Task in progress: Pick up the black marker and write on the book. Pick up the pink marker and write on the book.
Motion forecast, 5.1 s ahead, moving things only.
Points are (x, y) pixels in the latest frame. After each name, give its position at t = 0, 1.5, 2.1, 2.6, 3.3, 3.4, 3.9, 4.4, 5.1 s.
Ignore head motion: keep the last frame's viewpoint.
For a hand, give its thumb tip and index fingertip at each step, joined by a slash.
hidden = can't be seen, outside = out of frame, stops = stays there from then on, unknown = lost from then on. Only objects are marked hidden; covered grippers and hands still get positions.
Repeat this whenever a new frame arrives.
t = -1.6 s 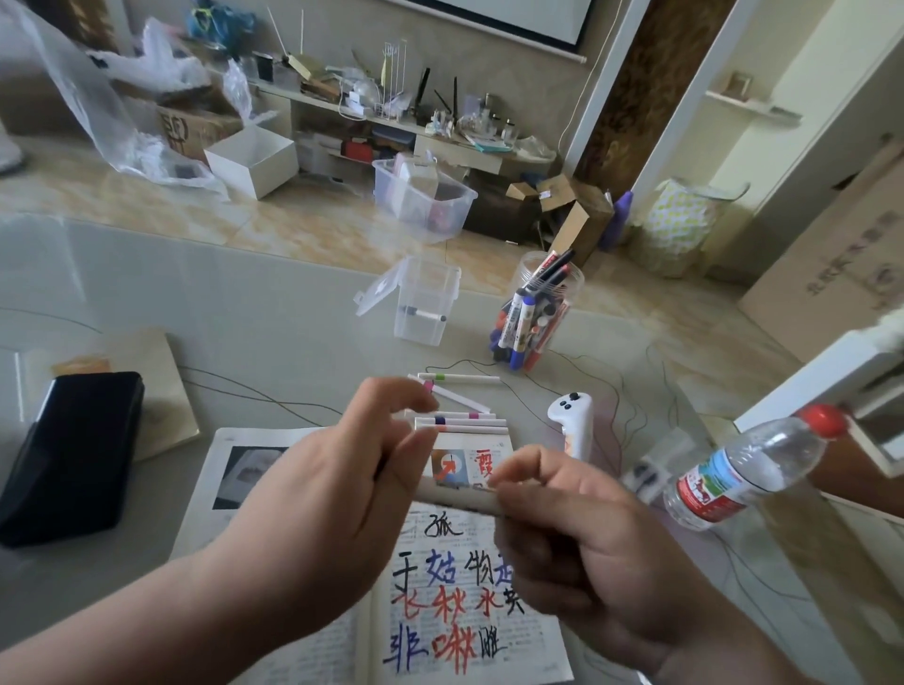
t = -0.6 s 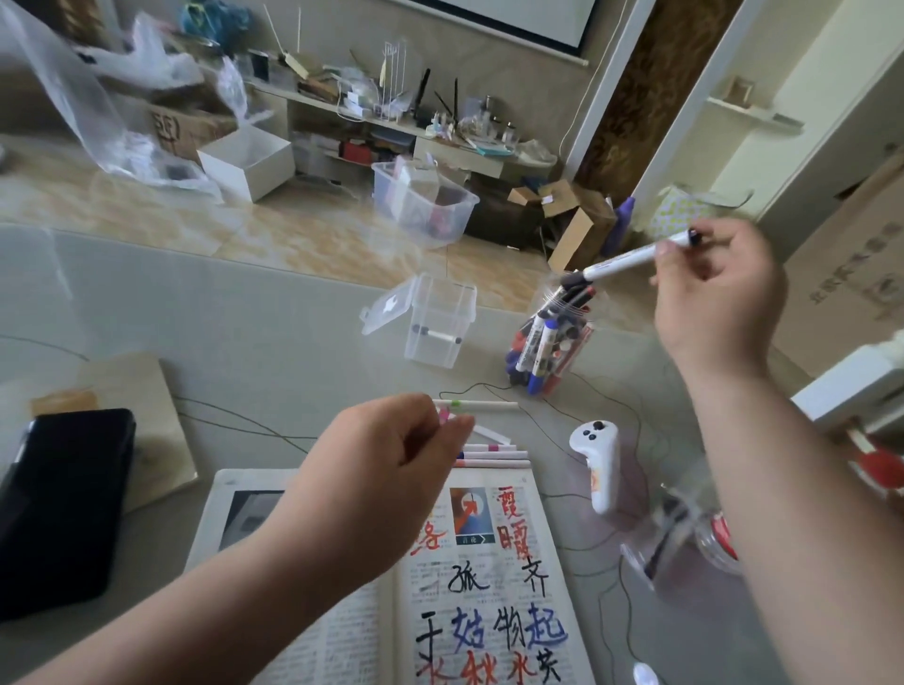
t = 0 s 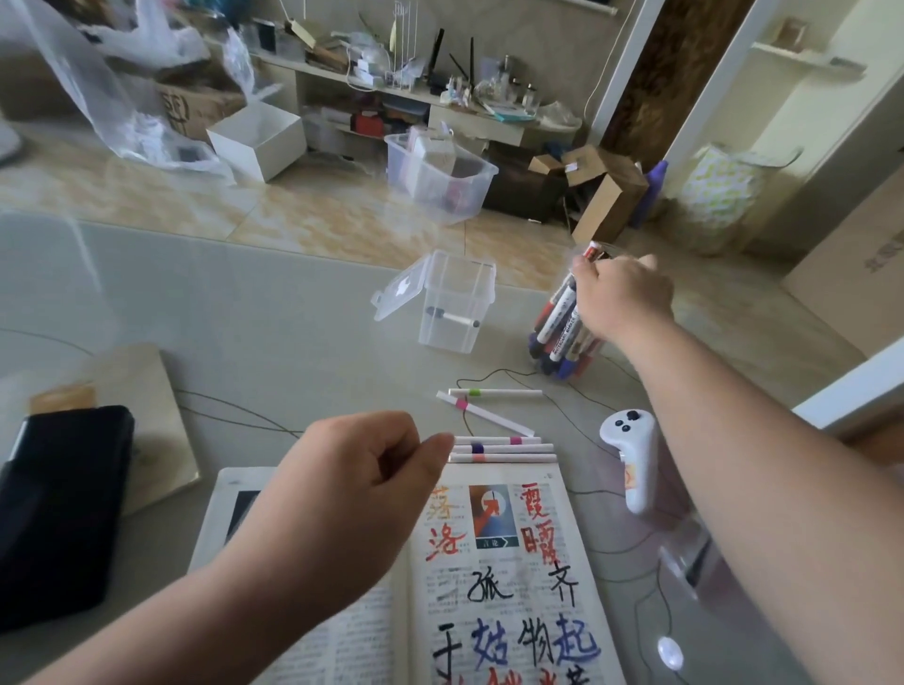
thin white marker with pink band: (486, 414) outside outside outside outside outside outside outside outside
left hand: (454, 432)/(392, 479) outside outside outside/(494, 656) outside/(490, 645) stops
right hand: (589, 247)/(591, 277) outside outside outside outside outside outside outside outside

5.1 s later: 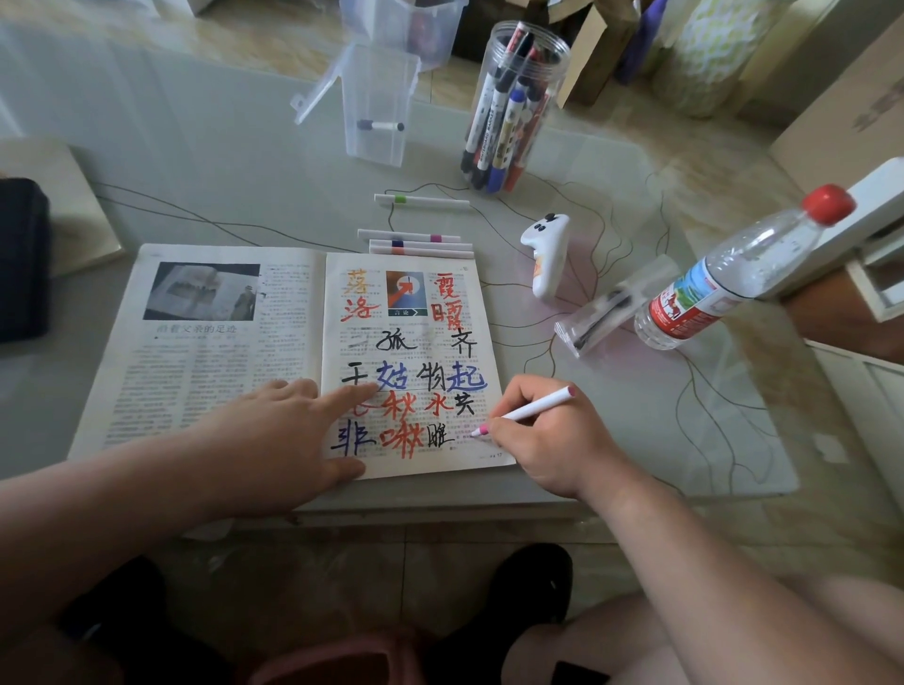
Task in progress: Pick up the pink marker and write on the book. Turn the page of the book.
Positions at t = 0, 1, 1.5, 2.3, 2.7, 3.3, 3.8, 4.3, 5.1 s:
thin white marker with pink band: (523, 411) (454, 328) (432, 335) (406, 312) (485, 159) (383, 43) (369, 98) stops
book page with colorful handwritten characters: (411, 356) (411, 356) (411, 356) (411, 356) (411, 356) (411, 356) (411, 356) (411, 358) (286, 352)
left hand: (378, 456)/(388, 368) (368, 432)/(395, 255) (324, 376)/(367, 254) (304, 243)/(334, 384) (236, 71)/(232, 187) (220, 118)/(182, 166) (325, 319)/(302, 317) (316, 355)/(323, 318) (263, 278)/(272, 296)
right hand: (481, 422)/(503, 432) (404, 330)/(397, 335) (364, 333)/(360, 326) (342, 292)/(333, 325) (434, 145)/(415, 156) (375, 12)/(401, 0) (397, 266)/(417, 251) (395, 274)/(415, 247) (301, 325)/(298, 308)

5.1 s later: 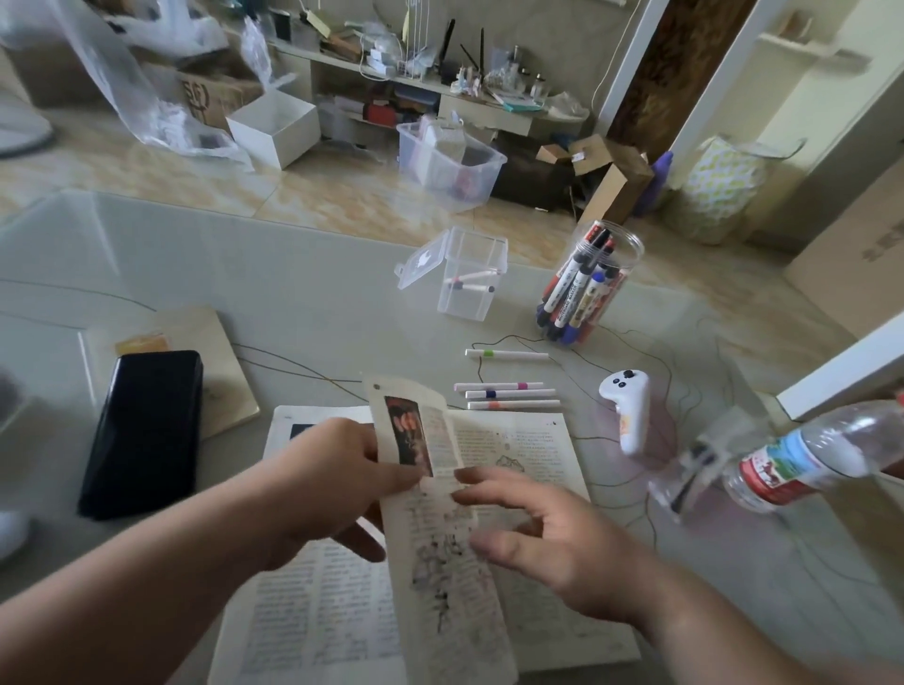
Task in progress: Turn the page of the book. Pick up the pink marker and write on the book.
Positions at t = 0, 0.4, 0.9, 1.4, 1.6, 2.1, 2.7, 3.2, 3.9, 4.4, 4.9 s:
book page with colorful handwritten characters: (438, 544) (338, 529) (331, 530) (348, 522) stops
thin white marker with salmon-pink band: (514, 405) (514, 405) (514, 405) (514, 405) (508, 406) (522, 439) (518, 488) (550, 420) (500, 430) (508, 430) (502, 441)
left hand: (422, 472)/(427, 487) (323, 456)/(308, 475) (425, 516)/(423, 412) (460, 580)/(462, 456) (460, 584)/(461, 455) (487, 531)/(475, 440) (506, 500)/(502, 510) (481, 547)/(460, 435) (476, 575)/(455, 447) stops
right hand: (476, 534)/(448, 497) (447, 609)/(422, 519) (427, 644)/(405, 569) (529, 428)/(521, 432) (523, 395)/(513, 392) (528, 443)/(533, 440) (515, 498)/(502, 494) (529, 415)/(527, 423) (464, 428)/(477, 437) (478, 429)/(489, 439) (469, 441)/(480, 451)

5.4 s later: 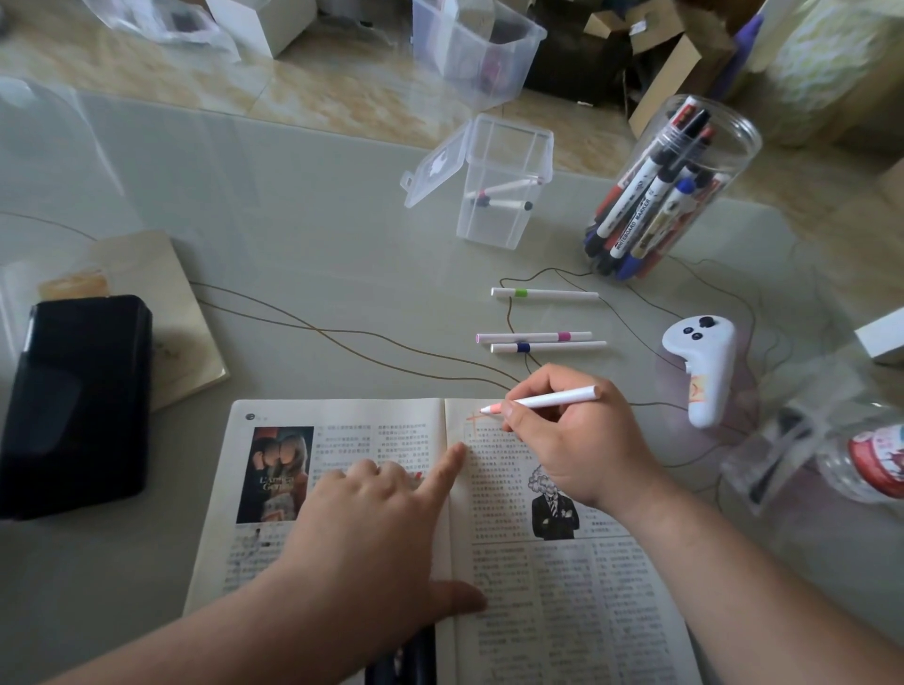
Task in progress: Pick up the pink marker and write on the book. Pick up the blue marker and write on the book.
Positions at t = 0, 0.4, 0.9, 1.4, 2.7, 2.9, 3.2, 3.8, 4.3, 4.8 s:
thin white marker with salmon-pink band: (538, 401) (548, 403) (537, 412) (592, 387) (538, 418) (542, 389) (612, 247) (516, 185) stops
thin white marker with blue band: (548, 346) (548, 346) (548, 346) (548, 346) (548, 346) (548, 346) (548, 346) (548, 346) (529, 337) (545, 370)
left hand: (500, 595)/(479, 426) (502, 596)/(480, 428) (499, 598)/(477, 427) (508, 526)/(463, 344) (482, 499)/(535, 394) (518, 460)/(519, 351) (484, 355)/(445, 276) (462, 374)/(426, 416) (464, 529)/(429, 545) (474, 600)/(443, 577)
right hand: (499, 403)/(514, 417) (505, 415)/(526, 426) (499, 421)/(514, 434) (543, 407)/(547, 413) (491, 443)/(508, 445) (570, 384)/(554, 395) (626, 238)/(624, 243) (550, 282)/(547, 281) (539, 355)/(527, 346) (540, 369)/(543, 364)

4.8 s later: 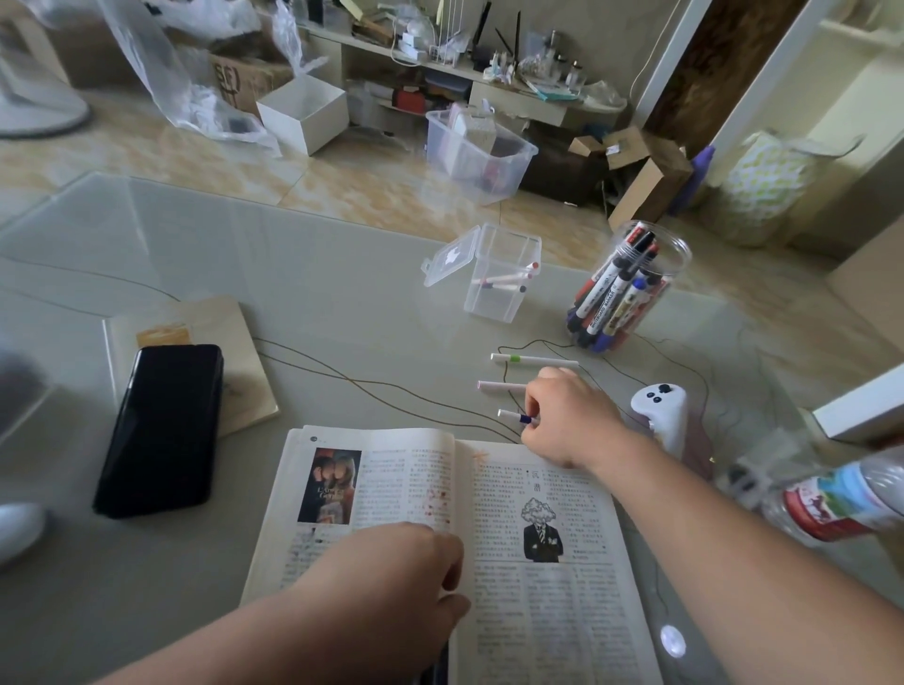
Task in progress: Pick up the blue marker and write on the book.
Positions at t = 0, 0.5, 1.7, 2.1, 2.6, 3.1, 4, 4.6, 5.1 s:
thin white marker with blue band: (534, 421) (538, 602) (596, 452) (548, 477) (537, 480) (533, 484) (530, 488) stops
left hand: (476, 587)/(451, 573) (534, 589)/(539, 546) (442, 542)/(492, 516) (479, 542)/(470, 543) (475, 590)/(467, 586) (469, 599)/(463, 597) (469, 602)/(475, 578) (470, 600)/(476, 584) (465, 607)/(454, 616)
right hand: (530, 419)/(532, 416) (520, 602)/(512, 612) (559, 453)/(571, 458) (512, 482)/(520, 487) (505, 484)/(509, 490) (501, 489)/(505, 499) (499, 494)/(504, 505) (504, 498)/(509, 508) (504, 498)/(513, 510)

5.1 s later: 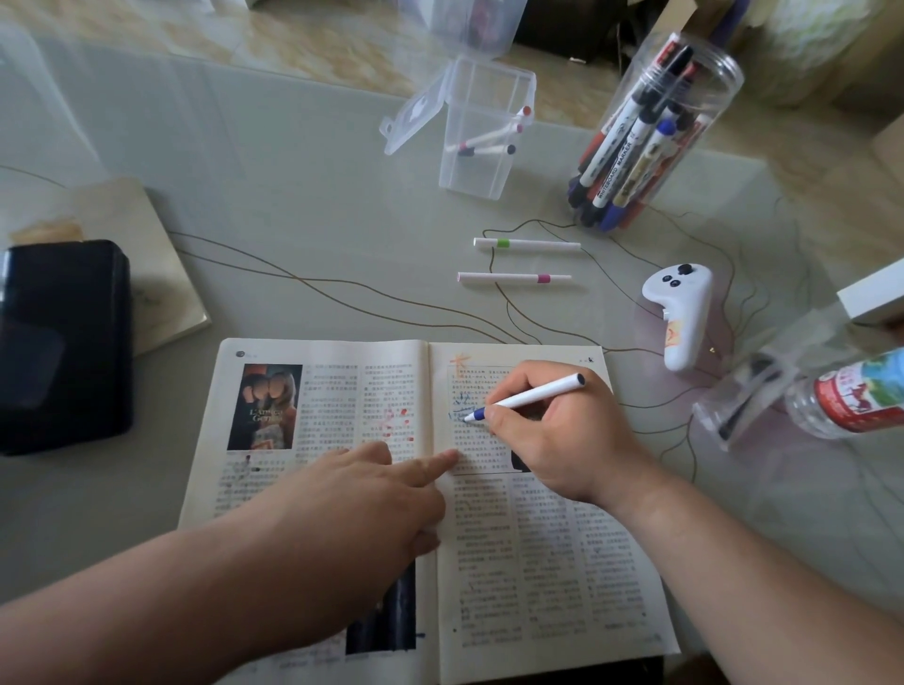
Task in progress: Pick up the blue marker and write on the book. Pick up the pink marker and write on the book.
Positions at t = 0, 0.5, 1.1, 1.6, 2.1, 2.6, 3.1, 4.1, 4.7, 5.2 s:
thin white marker with blue band: (524, 398) (524, 402) (525, 410) (565, 369) (537, 402) (527, 382) (512, 274) (487, 122) stops
thin white marker with magenta-pink band: (514, 278) (514, 278) (514, 278) (514, 278) (514, 278) (514, 278) (514, 278) (505, 284) (586, 429) (563, 416)
left hand: (441, 529)/(430, 538) (442, 529)/(430, 534) (447, 532)/(436, 535) (471, 457)/(456, 477) (480, 455)/(432, 501) (465, 407)/(407, 448) (426, 293)/(418, 224) (427, 310)/(418, 335) (535, 499)/(535, 500) (521, 471)/(473, 520)
right hand: (487, 407)/(498, 420) (485, 413)/(499, 423) (488, 424)/(499, 434) (520, 402)/(519, 395) (488, 430)/(488, 438) (473, 391)/(480, 396) (579, 302)/(582, 292) (523, 286)/(502, 275) (538, 431)/(557, 452) (531, 408)/(529, 434)

